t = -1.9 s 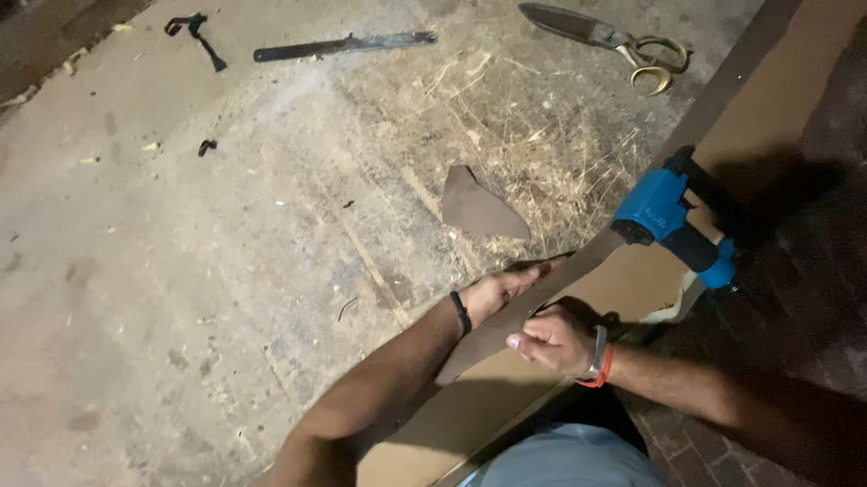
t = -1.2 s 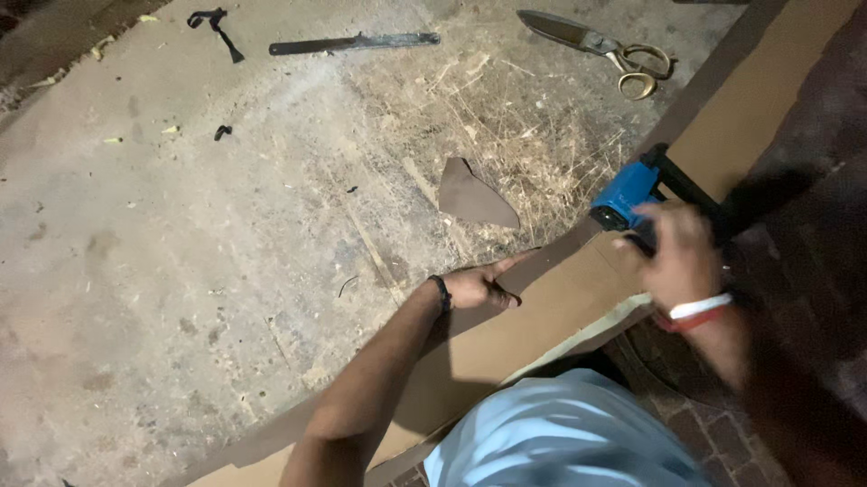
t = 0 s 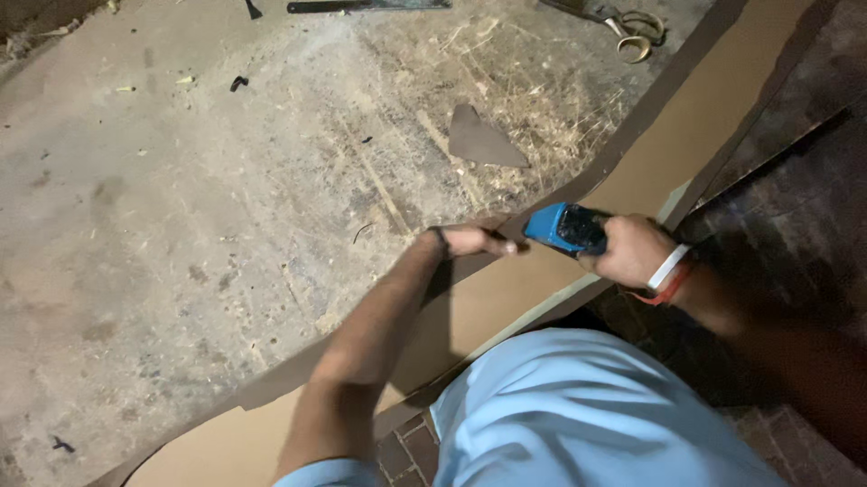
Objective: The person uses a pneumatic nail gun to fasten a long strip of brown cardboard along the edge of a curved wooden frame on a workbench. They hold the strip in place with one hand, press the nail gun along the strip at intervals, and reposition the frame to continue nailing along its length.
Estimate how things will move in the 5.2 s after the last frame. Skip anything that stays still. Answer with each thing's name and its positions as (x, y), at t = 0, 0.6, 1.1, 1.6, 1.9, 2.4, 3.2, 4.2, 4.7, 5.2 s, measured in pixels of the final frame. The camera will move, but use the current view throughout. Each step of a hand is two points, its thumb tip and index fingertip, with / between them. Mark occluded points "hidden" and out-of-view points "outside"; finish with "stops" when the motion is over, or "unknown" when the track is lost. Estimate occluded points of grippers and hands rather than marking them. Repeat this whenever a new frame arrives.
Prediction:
blue pneumatic nail gun: (572, 231) (527, 251) (472, 280) (481, 270) (476, 239) (483, 249) (483, 249) (483, 249) (494, 237) (246, 415)
long curved wooden panel with brown covering: (626, 200) (620, 209) (626, 196) (617, 200) (602, 205) (568, 246) (439, 333) (462, 329) (482, 310) (498, 291)
left hand: (509, 255)/(516, 220) (459, 278)/(464, 246) (450, 215)/(475, 222) (387, 277)/(392, 265) (310, 358)/(282, 336) (238, 399)/(194, 386) (250, 356)/(253, 358) (272, 404)/(299, 383) (281, 382)/(299, 379) (295, 377)/(315, 364)
right hand: (583, 261)/(601, 248) (540, 278)/(545, 259) (493, 303)/(506, 289) (488, 290)/(489, 252) (478, 267)/(463, 228) (382, 332)/(365, 309) (261, 358)/(263, 356) (324, 357)/(322, 351) (496, 266)/(517, 210) (307, 399)/(336, 387)

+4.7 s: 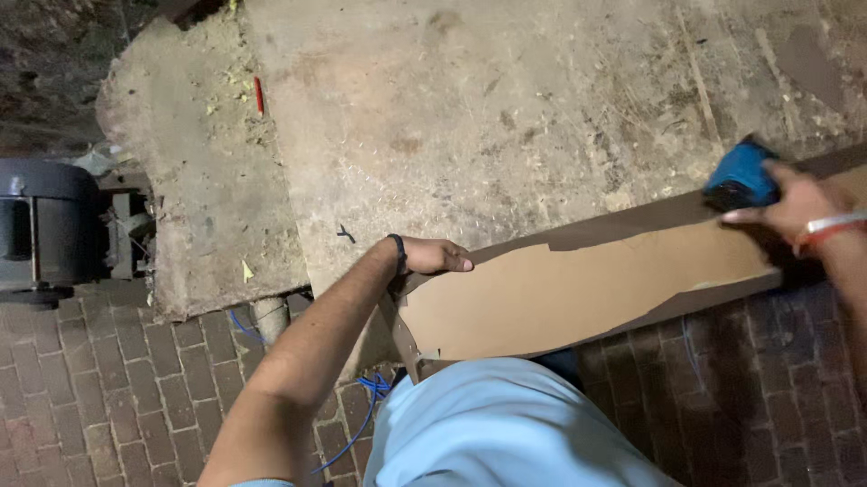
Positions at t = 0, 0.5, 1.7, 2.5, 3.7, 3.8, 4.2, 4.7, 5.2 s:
blue pneumatic nail gun: (759, 183) (532, 257) (473, 269) (763, 171) (778, 178) stops
long curved wooden panel with brown covering: (732, 246) (781, 225) (751, 233) (851, 195) (809, 217) (797, 214) (795, 215) (822, 212) outside
left hand: (470, 267)/(473, 274) (485, 266)/(489, 265) (431, 287)/(450, 264) (517, 273)/(506, 235) (460, 238)/(458, 247) (450, 260)/(458, 267) (515, 257)/(527, 269) (564, 243)/(578, 245) (583, 253)/(613, 219)
right hand: (717, 221)/(752, 174) (537, 276)/(562, 276) (490, 286)/(509, 272) (720, 200)/(752, 155) (558, 223)/(551, 222) (559, 226)/(556, 225) (563, 246)/(568, 249) (559, 277)/(565, 273) (567, 268)/(563, 263)

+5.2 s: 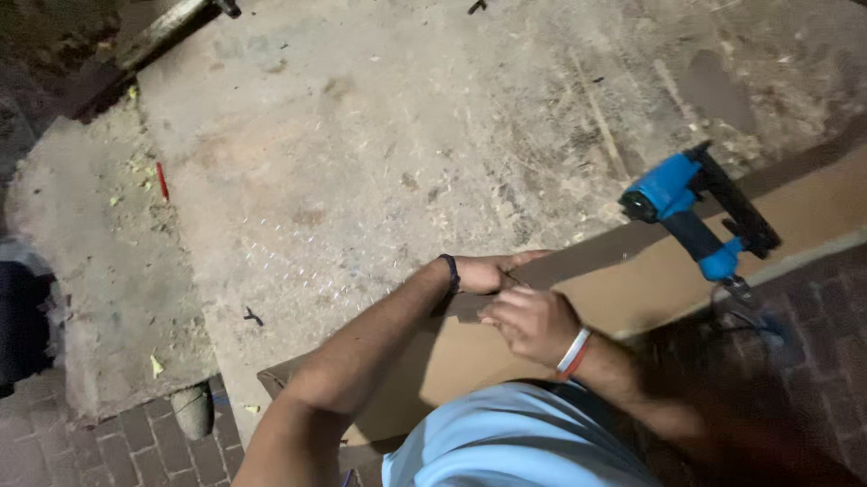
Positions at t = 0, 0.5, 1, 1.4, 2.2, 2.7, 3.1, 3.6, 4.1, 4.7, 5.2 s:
blue pneumatic nail gun: (694, 211) (674, 210) (635, 277) (563, 286) (497, 300) (469, 315) (455, 313) (438, 318) (563, 358) (761, 350) outside
long curved wooden panel with brown covering: (793, 216) (844, 196) (857, 192) (853, 190) (844, 186) (845, 188) (854, 181) (849, 182) (838, 187) (810, 175) (810, 175)
left hand: (526, 295)/(555, 255) (533, 297)/(560, 248) (533, 294)/(563, 239) (517, 299)/(541, 251) (464, 293)/(484, 274) (433, 298)/(453, 277) (439, 299)/(461, 274) (429, 317)/(449, 288) (408, 311)/(407, 279) (492, 328)/(499, 307) (782, 382)/(845, 312)
right hand: (501, 319)/(496, 315) (654, 232)/(693, 200) (619, 291)/(636, 304) (566, 312)/(585, 305) (501, 318)/(524, 308) (469, 316)/(500, 334) (459, 315)/(494, 335) (444, 319)/(470, 333) (546, 347)/(558, 347) (742, 332)/(710, 294) outside/(828, 331)

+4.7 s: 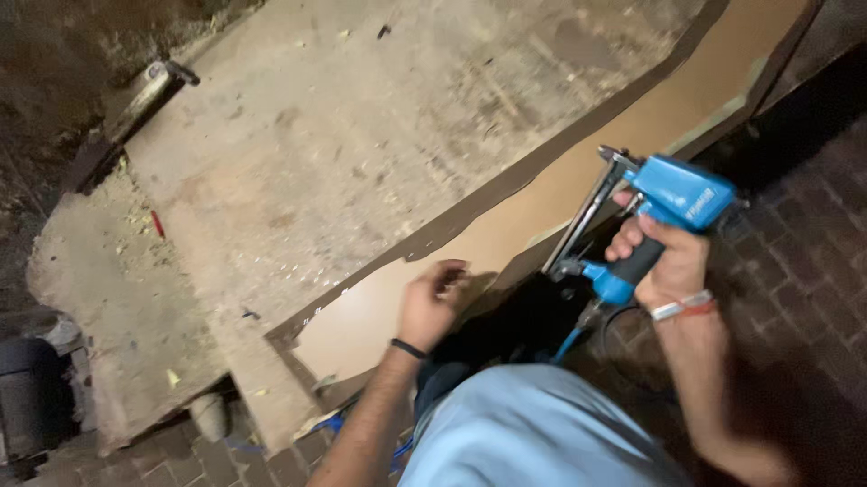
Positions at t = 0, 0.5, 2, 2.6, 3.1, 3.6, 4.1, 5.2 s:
blue pneumatic nail gun: (650, 216) (765, 231) outside (718, 33) outside outside (738, 62) (510, 144)
strip of metal staples: hidden hidden hidden hidden outside (677, 86) (742, 58) hidden
left hand: (461, 283)/(462, 265) (700, 254)/(722, 180) outside outside outside (657, 59)/(651, 62) (745, 44)/(713, 52) (561, 234)/(537, 229)
right hand: (646, 216)/(620, 199) (778, 233)/(731, 208) outside (723, 18)/(699, 28) outside outside (760, 40)/(703, 71) (521, 120)/(513, 140)

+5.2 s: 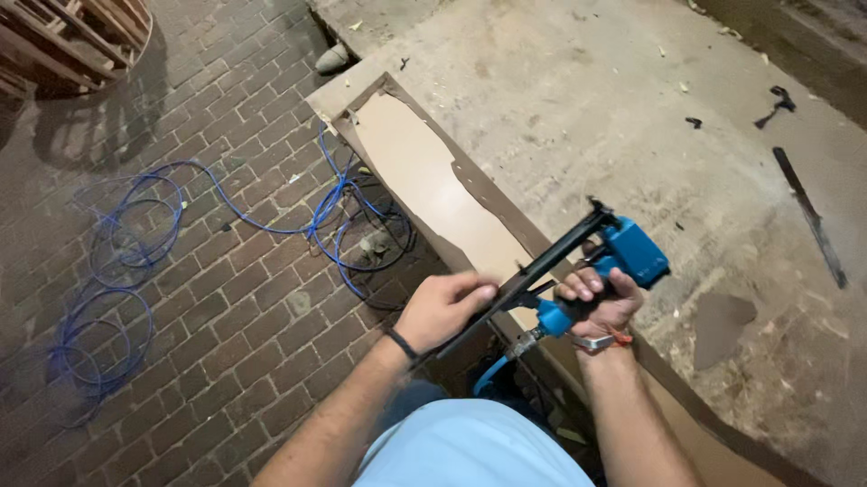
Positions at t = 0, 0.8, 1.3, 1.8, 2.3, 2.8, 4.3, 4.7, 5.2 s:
blue pneumatic nail gun: (593, 268) (498, 157) (480, 250) (443, 257) (450, 235) (449, 180) (472, 393) outside outside
long curved wooden panel with brown covering: (583, 352) (583, 352) (638, 430) outside (642, 455) (648, 448) (580, 359) stops
left hand: (490, 296)/(496, 279) (476, 188)/(486, 213) (451, 158)/(447, 157) (453, 208)/(448, 226) (445, 203)/(475, 223) (447, 213)/(487, 228) (430, 149)/(448, 148) (500, 327)/(520, 323) (611, 390)/(628, 382)
right hand: (622, 274)/(599, 271) (498, 194)/(500, 201) (468, 276)/(477, 282) (428, 283)/(433, 292) (436, 264)/(441, 272) (440, 219)/(437, 231) (465, 388)/(474, 403) outside outside

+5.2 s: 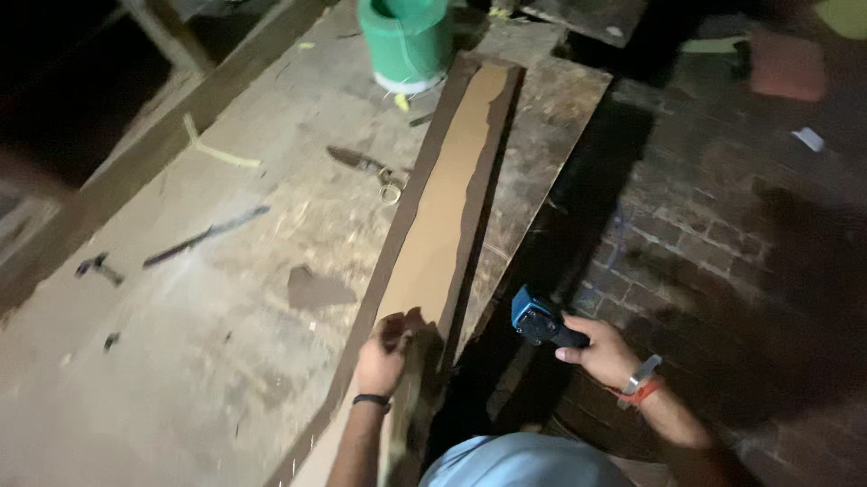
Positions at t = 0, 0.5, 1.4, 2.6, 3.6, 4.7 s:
blue pneumatic nail gun: (547, 323) (551, 236) (558, 122) (571, 95) (570, 127) (573, 112)
long curved wooden panel with brown covering: (373, 413) (389, 354) (408, 351) (430, 191) (427, 253) (427, 191)
left hand: (410, 334)/(400, 320) (458, 292)/(454, 255) (474, 214)/(459, 198) (467, 159)/(459, 183) (492, 164)/(469, 170) (480, 156)/(476, 173)
right hand: (560, 354)/(557, 315) (565, 267)/(562, 233) (561, 153)/(537, 132) (511, 142)/(491, 132) (560, 159)/(572, 160) (519, 146)/(497, 138)

